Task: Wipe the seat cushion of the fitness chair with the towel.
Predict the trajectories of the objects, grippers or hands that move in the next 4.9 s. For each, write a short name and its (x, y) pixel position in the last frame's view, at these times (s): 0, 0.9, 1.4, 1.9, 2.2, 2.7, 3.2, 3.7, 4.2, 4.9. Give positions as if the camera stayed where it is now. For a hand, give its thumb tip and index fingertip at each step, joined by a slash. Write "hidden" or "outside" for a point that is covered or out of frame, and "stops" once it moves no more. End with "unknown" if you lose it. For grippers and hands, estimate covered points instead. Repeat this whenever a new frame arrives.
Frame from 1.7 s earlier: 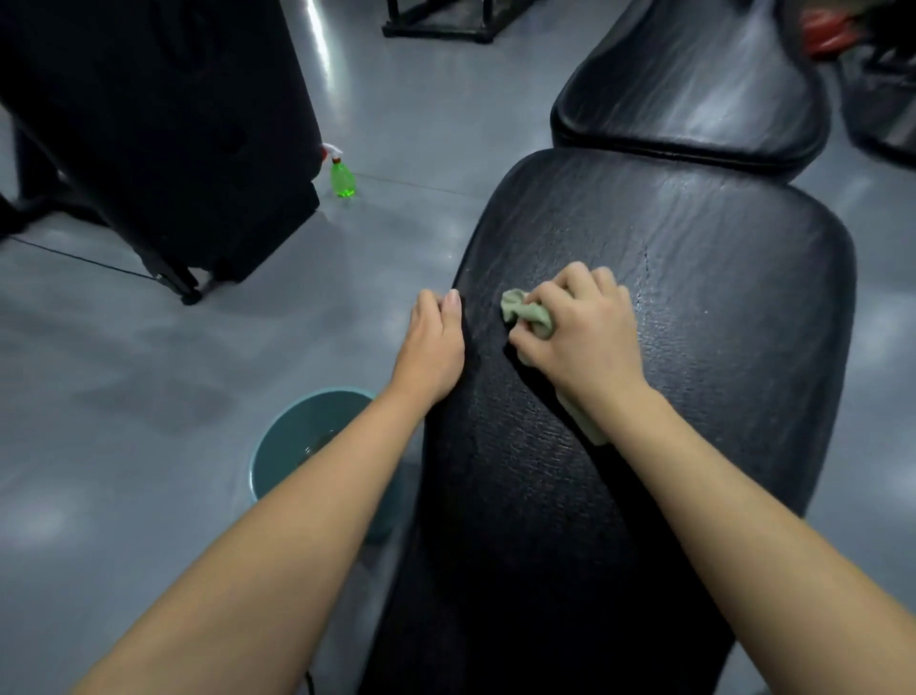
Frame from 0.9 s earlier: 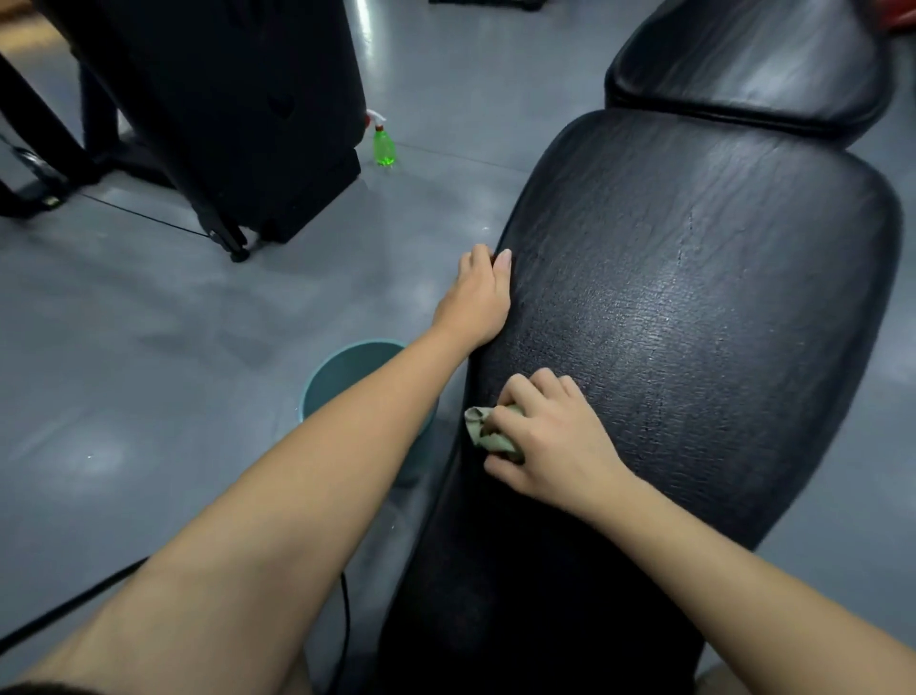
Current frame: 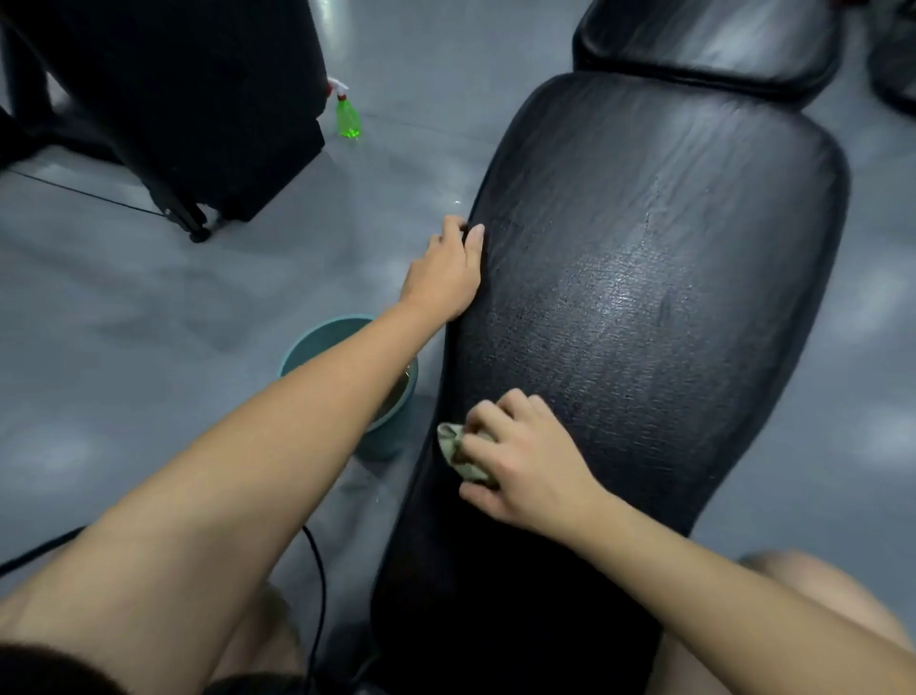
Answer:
light green towel: (461, 451) (455, 485) (449, 470) (414, 564) (456, 413) (392, 614) (420, 531) (556, 208) (555, 74) (544, 109)
left hand: (476, 227)/(462, 234) (480, 289)/(455, 243) (483, 287)/(460, 243) (477, 286)/(455, 252) (469, 297)/(452, 272) (473, 300)/(456, 273) (464, 312)/(453, 269) (474, 216)/(466, 227) (480, 184)/(472, 203) (484, 179)/(474, 209)
right hand: (462, 486)/(475, 456) (459, 499)/(467, 467) (460, 493)/(464, 455) (429, 588)/(419, 545) (460, 429)/(476, 406) (409, 635)/(392, 597) (439, 556)/(426, 514) (550, 221)/(567, 203) (551, 81)/(567, 67) (546, 133)/(549, 87)

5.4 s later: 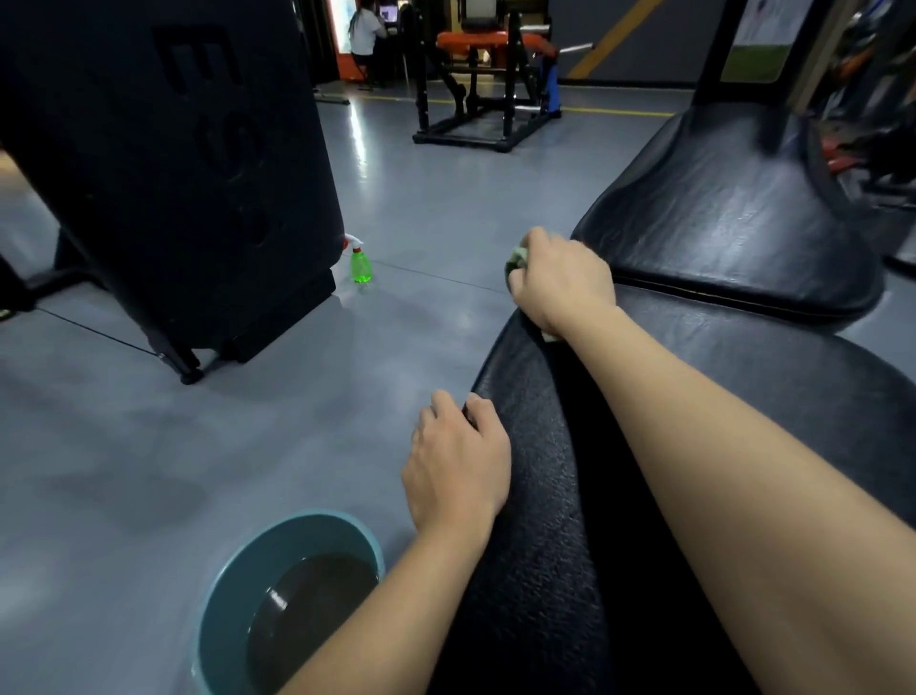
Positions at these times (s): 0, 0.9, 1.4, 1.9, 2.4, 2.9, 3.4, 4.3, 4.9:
light green towel: (520, 261) (540, 258) (512, 333) (538, 289) (504, 360) (569, 296) (540, 344) (533, 337) (564, 362)
left hand: (468, 395)/(463, 424) (467, 395)/(464, 419) (461, 398)/(462, 423) (461, 398)/(462, 428) (462, 401)/(457, 423) (460, 403)/(454, 428) (463, 404)/(450, 427) (450, 413)/(454, 435) (423, 494)/(429, 525)
right hand: (520, 261)/(534, 245) (534, 268)/(548, 263) (504, 340)/(505, 330) (538, 251)/(547, 246) (500, 370)/(495, 349) (570, 276)/(582, 257) (530, 346)/(521, 329) (528, 313)/(530, 305) (569, 376)/(571, 348)

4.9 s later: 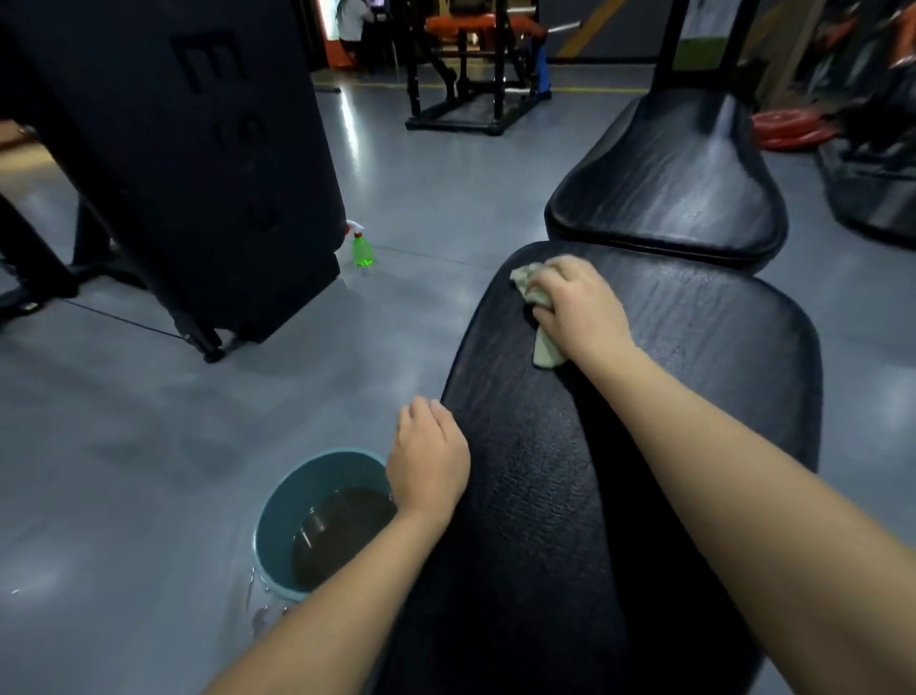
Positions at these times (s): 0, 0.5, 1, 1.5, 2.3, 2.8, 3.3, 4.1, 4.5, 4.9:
light green towel: (538, 304) (498, 289) (510, 334) (478, 353) (513, 310) (451, 463) (489, 339) (453, 439) (468, 457) (378, 570)
left hand: (432, 403)/(437, 428) (436, 402)/(439, 422) (433, 399)/(437, 425) (433, 400)/(437, 425) (429, 408)/(434, 436) (431, 497)/(431, 509) (423, 497)/(428, 528) (362, 393)/(381, 395) (459, 377)/(474, 341) (451, 382)/(477, 358)
right hand: (542, 315)/(544, 292) (493, 286)/(501, 281) (510, 339)/(494, 316) (445, 319)/(457, 328) (509, 248)/(520, 260) (437, 466)/(424, 423) (475, 320)/(481, 306) (440, 447)/(435, 413) (463, 471)/(462, 421) (390, 565)/(376, 542)

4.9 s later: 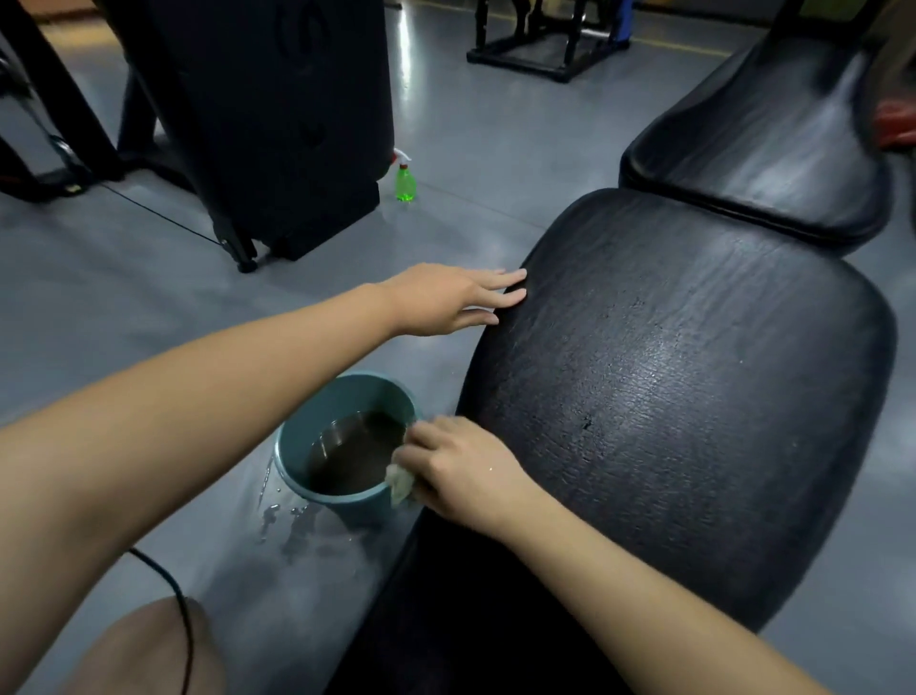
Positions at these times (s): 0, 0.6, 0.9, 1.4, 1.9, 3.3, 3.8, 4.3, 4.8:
light green towel: (401, 480) (417, 469) (440, 401) (441, 426) (435, 397) (398, 519) (408, 502) (401, 503) (426, 487)
left hand: (498, 317)/(528, 297) (500, 321)/(528, 292) (499, 318)/(527, 286) (492, 326)/(519, 291) (497, 343)/(535, 308) (499, 387)/(534, 309) (501, 386)/(532, 308) (508, 413)/(545, 359) (512, 405)/(546, 357)
right hand: (412, 478)/(402, 455) (428, 475)/(410, 441) (452, 419)/(439, 376) (445, 439)/(440, 405) (447, 407)/(442, 378) (391, 534)/(408, 487) (401, 525)/(424, 478) (404, 518)/(426, 488) (428, 499)/(452, 472)

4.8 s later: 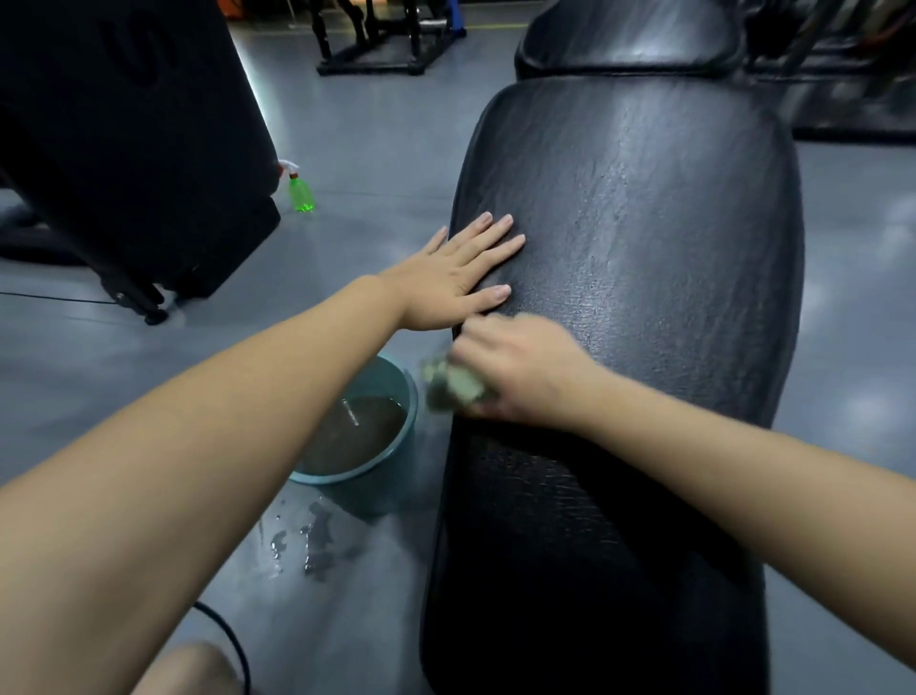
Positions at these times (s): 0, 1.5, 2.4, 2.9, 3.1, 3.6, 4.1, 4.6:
light green towel: (451, 384) (423, 422) (432, 460) (434, 462) (400, 686) outside (436, 275) (482, 91)
left hand: (503, 288)/(517, 236) (511, 301)/(505, 241) (505, 294)/(504, 241) (490, 277)/(507, 243) (486, 280)/(504, 240) (482, 277)/(501, 239) (407, 247)/(410, 237) (487, 225)/(463, 221)
right hand: (458, 392)/(471, 363) (425, 440)/(447, 400) (439, 450)/(438, 442) (419, 461)/(418, 440) (391, 661)/(392, 652) (387, 669)/(389, 662) (420, 284)/(421, 269) (490, 81)/(492, 74)

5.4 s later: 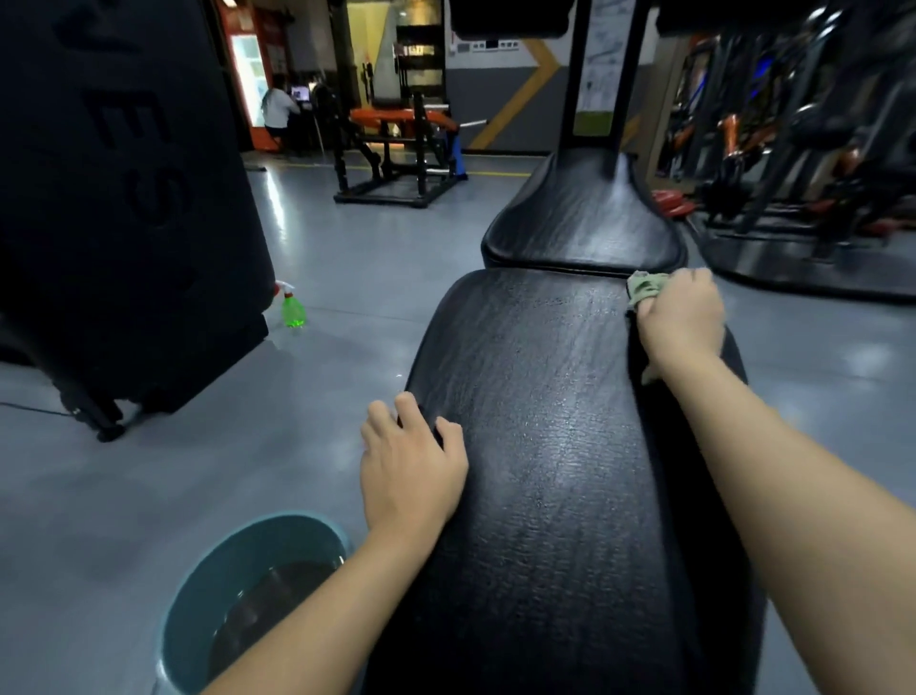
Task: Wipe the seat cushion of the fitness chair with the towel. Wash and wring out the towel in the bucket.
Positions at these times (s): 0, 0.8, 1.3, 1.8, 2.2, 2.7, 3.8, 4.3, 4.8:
light green towel: (647, 292) (467, 367) (387, 350) (366, 376) (336, 419) (252, 548) (299, 618) (276, 587) (296, 628)
left hand: (438, 423)/(409, 414) (438, 418)/(413, 409) (430, 420)/(419, 410) (374, 374)/(373, 385) (342, 410)/(350, 430) (265, 538)/(258, 554) (271, 647)/(274, 645) (294, 540)/(296, 555) (266, 658)/(275, 619)
right hand: (664, 294)/(682, 286) (469, 373)/(470, 364) (402, 320)/(396, 349) (372, 310)/(352, 308) (339, 395)/(335, 356) (271, 522)/(274, 510) (318, 653)/(317, 631) (282, 605)/(290, 608) (319, 633)/(321, 609)

